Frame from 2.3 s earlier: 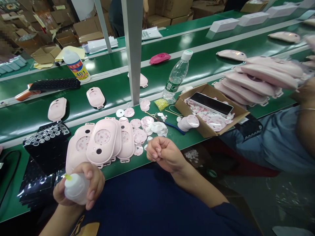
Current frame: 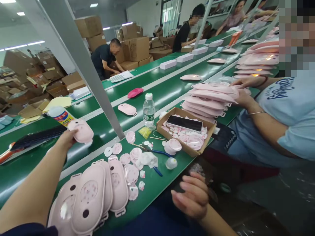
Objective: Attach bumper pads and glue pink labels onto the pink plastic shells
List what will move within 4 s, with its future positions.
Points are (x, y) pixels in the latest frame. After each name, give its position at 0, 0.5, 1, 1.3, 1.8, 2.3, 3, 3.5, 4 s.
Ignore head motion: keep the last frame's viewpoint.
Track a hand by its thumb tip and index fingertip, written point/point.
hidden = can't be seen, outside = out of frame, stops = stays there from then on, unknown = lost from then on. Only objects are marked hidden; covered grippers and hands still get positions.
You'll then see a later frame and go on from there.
pink oval plastic shell: (81, 131) (5, 209) (50, 225) (44, 232) outside (46, 235) (41, 235) (81, 224) (75, 208)
round pink patterned label: (136, 155) (136, 155) (133, 161) (132, 163) (48, 226) (65, 219) (73, 200) (86, 222) (77, 215)
left hand: (81, 127)/(81, 128) outside/(6, 193) (36, 233)/(50, 203) outside/(48, 205) outside/(51, 205) outside/(57, 202) outside/(82, 222) (79, 235)/(89, 196) (73, 225)/(76, 197)
right hand: (173, 186)/(174, 189) (139, 167)/(136, 161) (134, 160)/(136, 162) (131, 158)/(133, 160) outside/(49, 229) outside/(56, 231) (80, 212)/(75, 196) (96, 210)/(99, 172) (166, 169)/(171, 159)

